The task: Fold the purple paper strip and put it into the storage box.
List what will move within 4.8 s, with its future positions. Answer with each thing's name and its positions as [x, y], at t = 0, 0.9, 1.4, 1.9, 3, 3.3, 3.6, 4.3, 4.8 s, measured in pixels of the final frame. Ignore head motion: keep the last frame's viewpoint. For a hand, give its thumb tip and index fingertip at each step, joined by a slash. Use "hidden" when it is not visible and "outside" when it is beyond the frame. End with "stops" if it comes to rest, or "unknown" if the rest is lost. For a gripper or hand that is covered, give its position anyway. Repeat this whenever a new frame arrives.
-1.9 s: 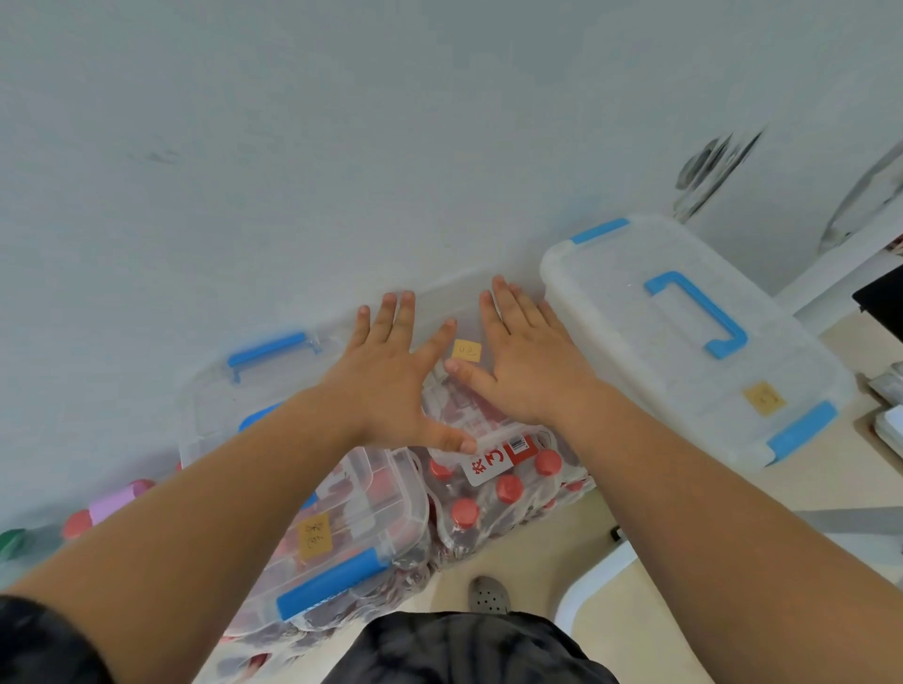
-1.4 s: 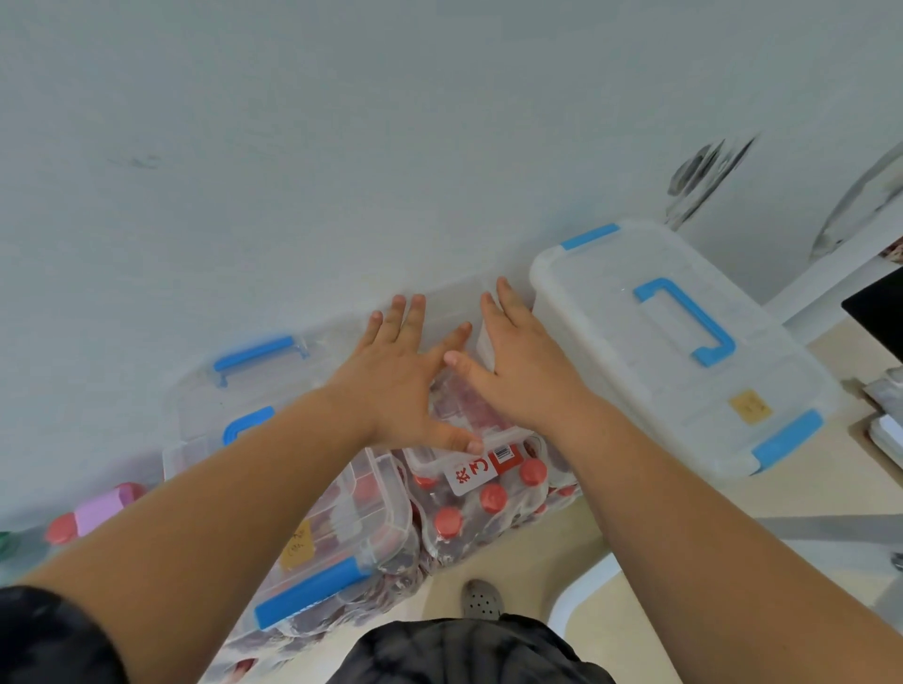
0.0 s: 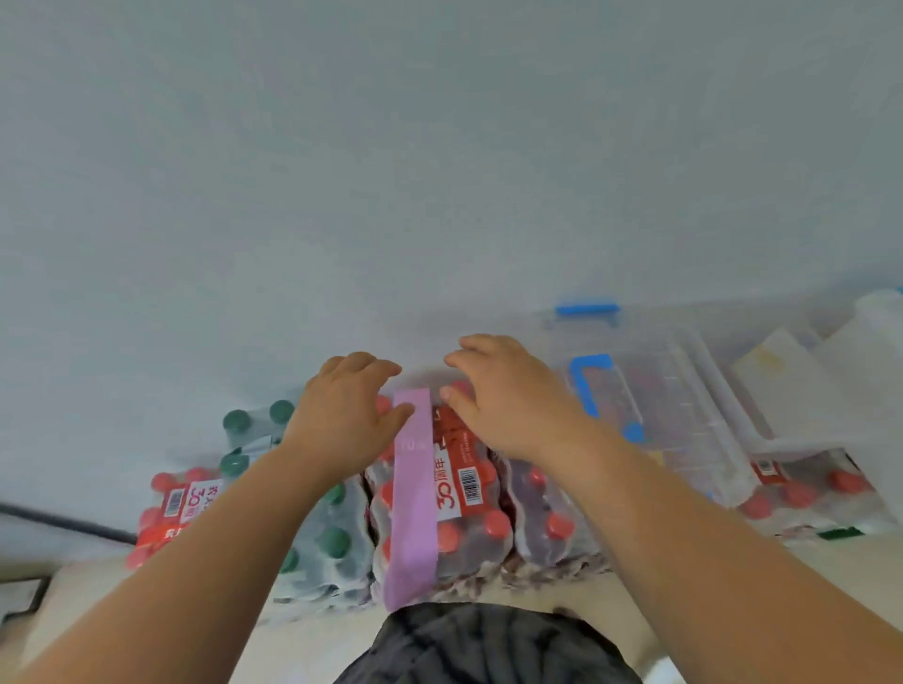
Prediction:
purple strip: [413, 496] [410, 497] [382, 518] [473, 632] outside outside outside outside outside
left hand: [408, 402]/[396, 367] [401, 403]/[401, 402] [393, 416]/[394, 430] [448, 554]/[477, 559] outside outside outside outside outside
right hand: [443, 382]/[450, 353] [424, 411]/[422, 408] [417, 411]/[417, 392] [479, 562]/[480, 543] outside outside outside outside outside

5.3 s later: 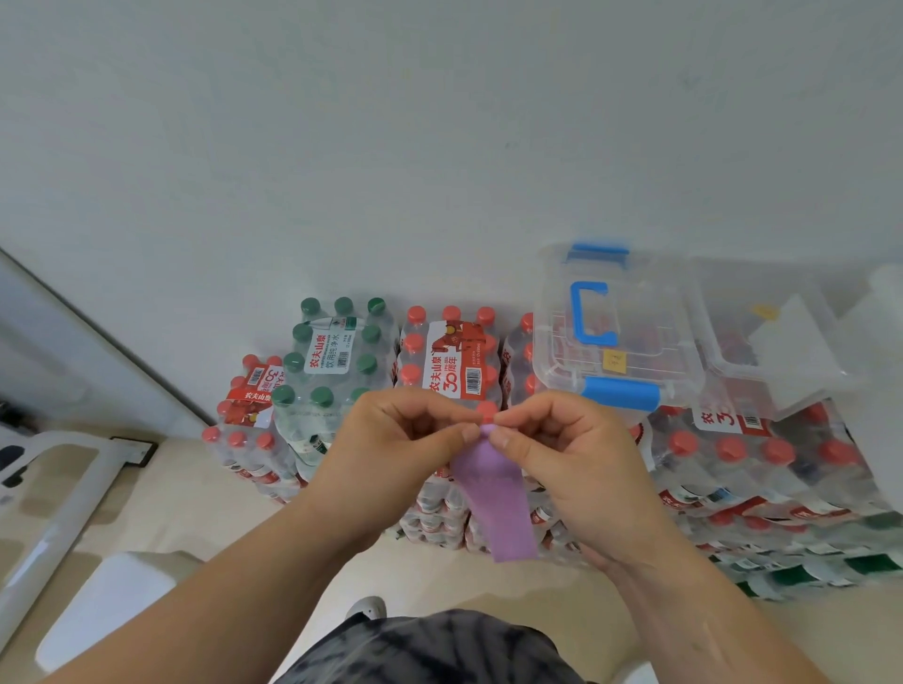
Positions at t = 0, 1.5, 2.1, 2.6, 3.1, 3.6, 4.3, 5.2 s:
purple strip: [497, 492] [488, 479] [484, 474] [488, 479] [488, 466] [493, 456] [500, 462] [495, 477]
left hand: [473, 430]/[488, 421] [475, 432]/[482, 413] [479, 429]/[482, 417] [471, 433]/[480, 414] [478, 420]/[483, 398] [480, 408]/[491, 394] [483, 420]/[489, 407] [487, 416]/[498, 403]
right hand: [488, 433]/[491, 426] [497, 430]/[497, 414] [504, 418]/[503, 414] [509, 414]/[509, 413] [511, 417]/[517, 417] [508, 417]/[512, 399] [509, 409]/[511, 398] [521, 416]/[520, 417]

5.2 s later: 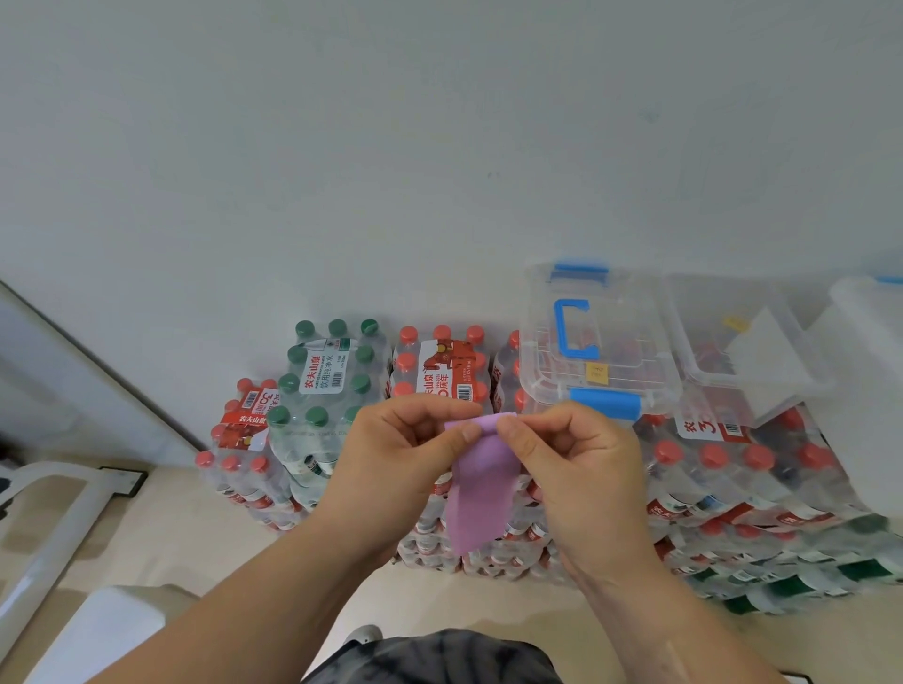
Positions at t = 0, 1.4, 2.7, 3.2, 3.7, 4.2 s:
purple strip: [483, 481] [492, 466] [496, 450] [490, 450] [498, 469] [510, 484]
left hand: [474, 424]/[484, 411] [484, 417]/[488, 403] [476, 431]/[482, 414] [476, 434]/[486, 416] [484, 434]/[505, 396] [499, 509]/[515, 427]
right hand: [505, 422]/[505, 423] [506, 417]/[512, 418] [505, 408]/[505, 412] [502, 421]/[513, 406] [497, 431]/[506, 400] [492, 444]/[495, 405]

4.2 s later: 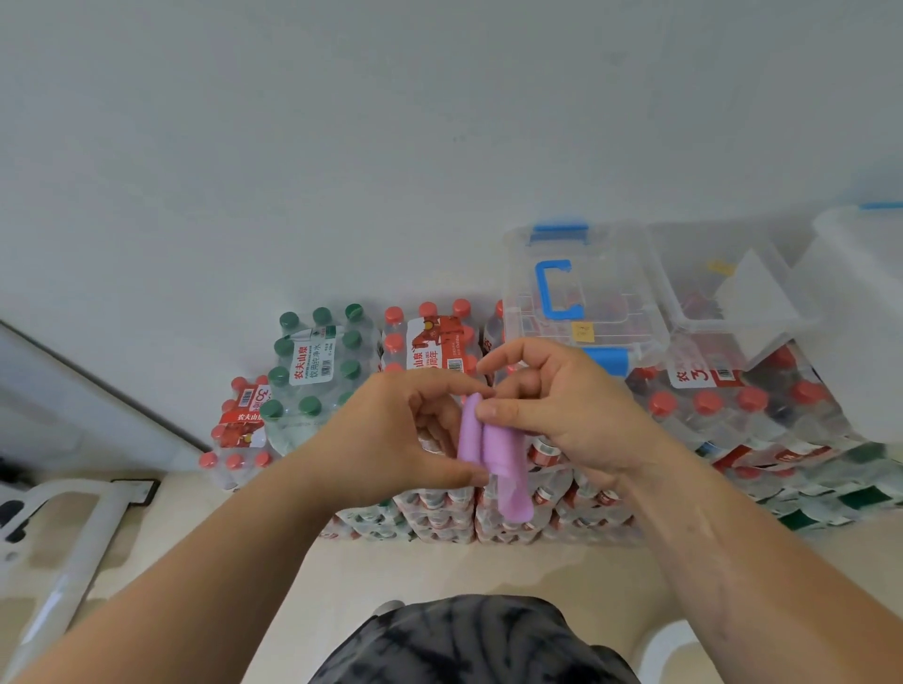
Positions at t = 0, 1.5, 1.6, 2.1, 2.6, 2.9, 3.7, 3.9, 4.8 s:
purple strip: [498, 450] [507, 431] [502, 434] [505, 419] [504, 417] [501, 400] [507, 409] [509, 419] [446, 390]
left hand: [488, 475]/[498, 393] [488, 413]/[495, 392] [485, 404]/[496, 393] [484, 397]/[500, 368] [489, 369]/[505, 358] [491, 378]/[503, 356] [494, 377]/[499, 362] [499, 380]/[498, 365] [430, 365]/[437, 349]
right hand: [476, 412]/[476, 373] [484, 400]/[498, 379] [482, 401]/[494, 384] [495, 377]/[503, 371] [502, 386]/[506, 362] [510, 380]/[517, 364] [514, 372]/[529, 371] [520, 369]/[535, 377] [462, 367]/[469, 366]

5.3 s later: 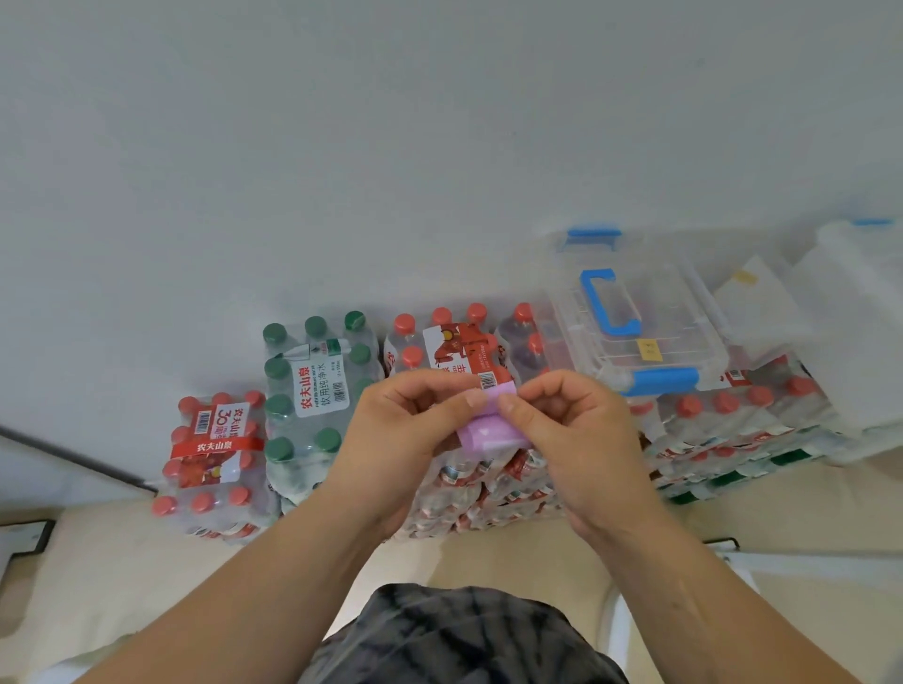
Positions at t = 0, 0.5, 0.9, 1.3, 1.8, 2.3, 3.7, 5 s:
purple strip: [491, 422] [494, 408] [582, 373] [711, 303] [726, 326] [705, 356] [706, 374] [548, 299]
clear lid with blue handle: [628, 310] [628, 310] [628, 310] [628, 310] [628, 310] [604, 315] [555, 332] [573, 344]
clear storage box with blue latches: [624, 323] [624, 323] [624, 323] [624, 323] [624, 323] [601, 326] [560, 345] [568, 349]
left hand: [481, 401]/[481, 385] [479, 393]/[492, 392] [584, 389]/[590, 363] [712, 317]/[717, 297] [670, 346]/[659, 321] [589, 405]/[600, 368] [662, 427]/[646, 380] [450, 310]/[470, 295]
right hand: [497, 402]/[509, 401] [505, 406]/[512, 409] [599, 372]/[619, 373] [719, 307]/[725, 284] [724, 320]/[729, 318] [704, 340]/[696, 364] [698, 374]/[692, 379] [544, 298]/[535, 294]

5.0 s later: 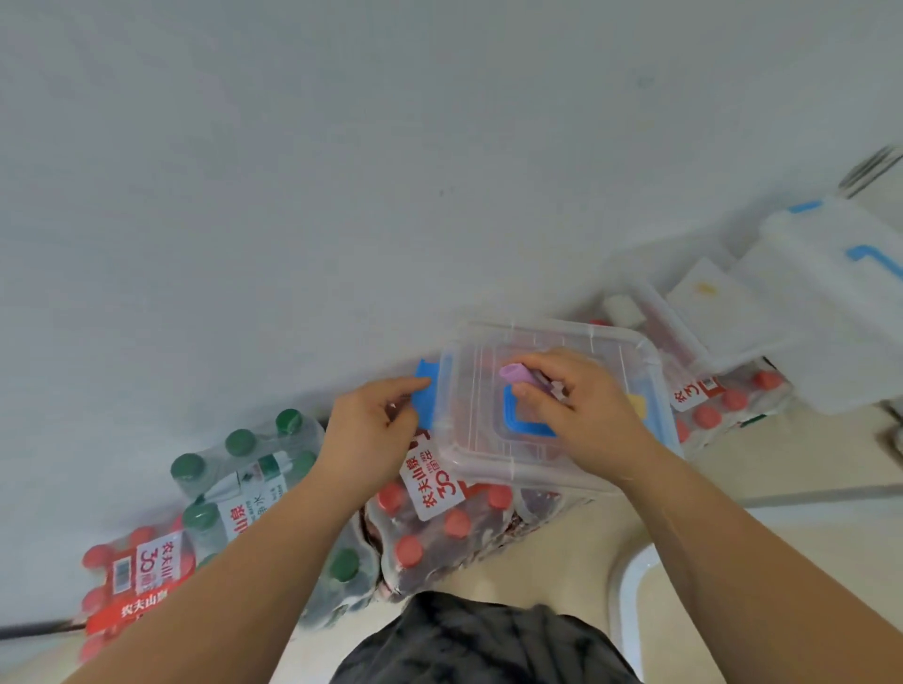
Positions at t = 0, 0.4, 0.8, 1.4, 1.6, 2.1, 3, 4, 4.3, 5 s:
purple strip: [521, 378] [564, 359] [726, 434] [690, 441] [684, 438] [698, 435] [503, 428] [500, 403] [484, 425] [457, 454]
clear lid with blue handle: [550, 402] [551, 404] [564, 402] [561, 399] [564, 398] [601, 375] [215, 526] [266, 481] stops
left hand: [404, 403]/[425, 379] [496, 390]/[499, 372] [671, 489]/[661, 460] [645, 504]/[638, 471] [649, 498]/[641, 467] [688, 458]/[673, 434] [366, 536]/[342, 525] [463, 429]/[433, 414] [432, 420]/[428, 395] [443, 433]/[425, 380]
right hand: [516, 380]/[503, 372] [559, 366]/[550, 347] [717, 433]/[709, 415] [686, 443]/[671, 427] [684, 441]/[666, 424] [702, 435]/[679, 424] [489, 435]/[503, 429] [489, 414]/[504, 408] [469, 429]/[485, 421] [451, 452]/[457, 447]

